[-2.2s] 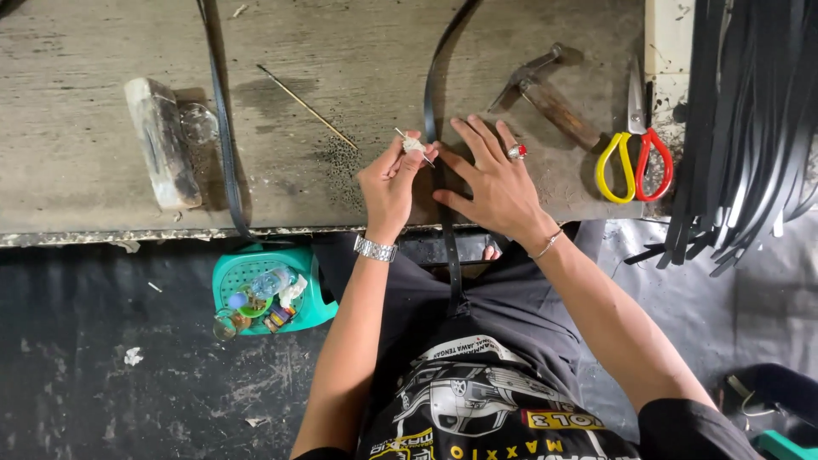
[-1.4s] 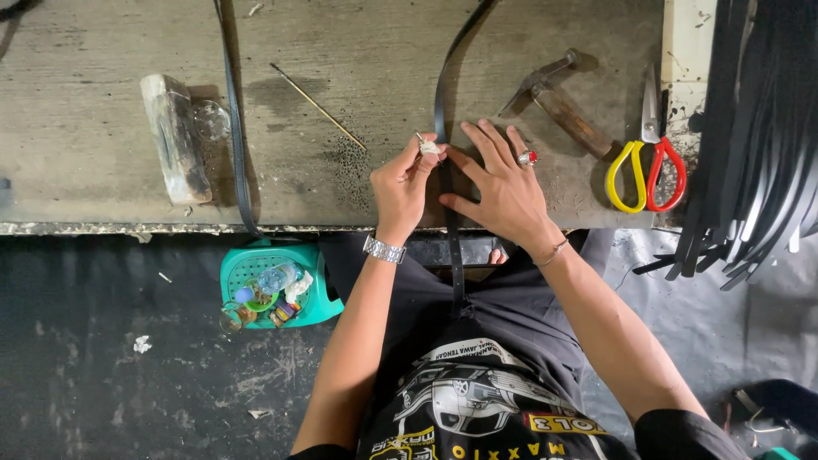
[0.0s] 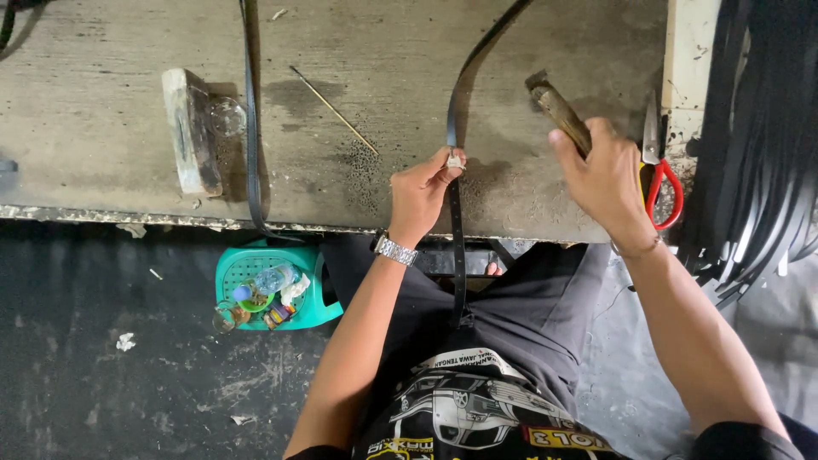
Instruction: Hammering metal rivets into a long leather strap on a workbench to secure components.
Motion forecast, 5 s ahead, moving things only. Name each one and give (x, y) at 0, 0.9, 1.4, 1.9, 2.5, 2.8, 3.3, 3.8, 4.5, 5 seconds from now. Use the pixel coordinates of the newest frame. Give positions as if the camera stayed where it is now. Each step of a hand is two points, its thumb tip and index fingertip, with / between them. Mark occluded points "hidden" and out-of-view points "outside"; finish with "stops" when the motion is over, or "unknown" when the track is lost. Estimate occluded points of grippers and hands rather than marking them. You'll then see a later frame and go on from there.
wooden-handled hammer: (565, 118) (536, 133) (562, 113) stops
metal punch wrapped in white tape: (455, 162) (456, 165) (456, 164) (388, 138) (436, 139) (440, 140) (449, 151) (453, 152) (444, 144) (444, 146)
left hand: (464, 167)/(462, 149) (461, 172)/(461, 153) (459, 172)/(456, 154) (401, 143)/(390, 135) (439, 142)/(442, 128) (445, 145)/(445, 128) (451, 157)/(457, 141) (459, 158)/(463, 139) (450, 150)/(453, 136) (447, 151)/(450, 137)
right hand: (553, 135)/(579, 138) (531, 160)/(557, 147) (451, 195)/(461, 149) (446, 202)/(458, 154) (445, 201)/(456, 154) (445, 199)/(457, 154) (445, 201)/(456, 153) (559, 141)/(590, 107) (449, 196)/(457, 147) (448, 195)/(456, 148)

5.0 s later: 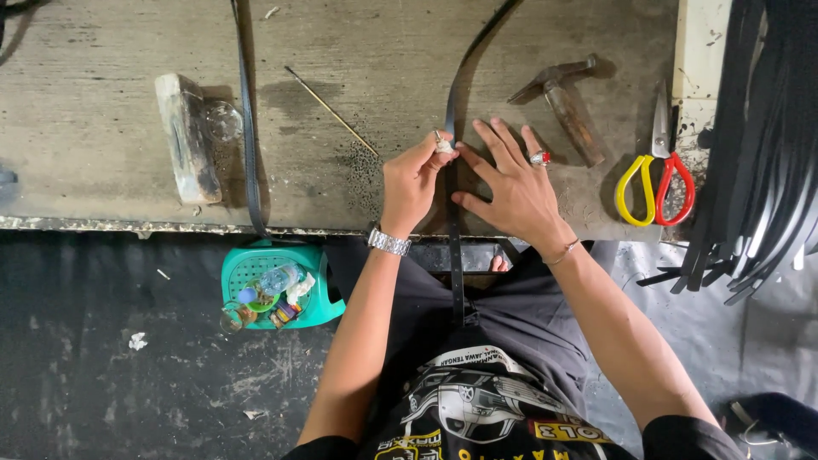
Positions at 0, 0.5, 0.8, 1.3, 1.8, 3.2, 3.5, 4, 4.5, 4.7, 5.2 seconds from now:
wooden-handled hammer: (567, 107) (567, 107) (568, 107) (533, 151) (564, 110) stops
metal punch wrapped in white tape: (444, 146) (452, 153) (453, 152) (456, 157) (455, 155) (386, 134) (383, 158) (378, 132) stops
long black leather strap: (450, 123) (450, 123) (450, 123) (450, 123) (450, 123) (450, 123) (450, 123) (429, 134) (402, 116) (402, 108) (399, 104)
left hand: (448, 151)/(450, 137) (456, 159)/(460, 139) (458, 159)/(457, 139) (461, 162)/(460, 142) (459, 162)/(458, 140) (391, 134)/(387, 118) (391, 166)/(381, 148) (411, 246)/(405, 258) (362, 229)/(360, 214) (356, 225)/(354, 204) (365, 229)/(359, 211)
right hand: (450, 196)/(457, 147) (562, 134)/(591, 106) (553, 123)/(583, 123) (532, 181)/(548, 178) (559, 133)/(584, 117) (447, 194)/(448, 151) (446, 196)/(446, 150) (433, 209)/(442, 156) (420, 178)/(424, 134) (404, 165)/(390, 144) (386, 163)/(383, 150)

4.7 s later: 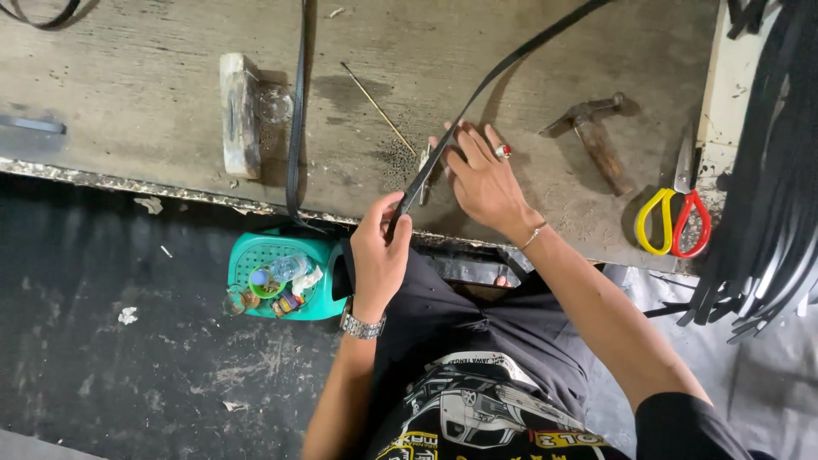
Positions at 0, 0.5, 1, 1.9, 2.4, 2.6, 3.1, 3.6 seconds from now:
long black leather strap: (465, 109) (457, 104) (460, 101) (461, 106) (455, 108) (454, 108) (457, 110) (512, 111)
left hand: (399, 214)/(398, 195) (404, 220)/(401, 202) (397, 214)/(395, 196) (395, 219)/(394, 203) (394, 218)/(395, 202) (395, 218)/(398, 202) (403, 222)/(405, 206) (475, 261)/(471, 238)
right hand: (446, 167)/(436, 145) (428, 162)/(428, 150) (440, 153)/(451, 118) (413, 265)/(404, 242) (422, 229)/(419, 205) (438, 183)/(451, 135) (430, 221)/(432, 173) (503, 194)/(485, 172)

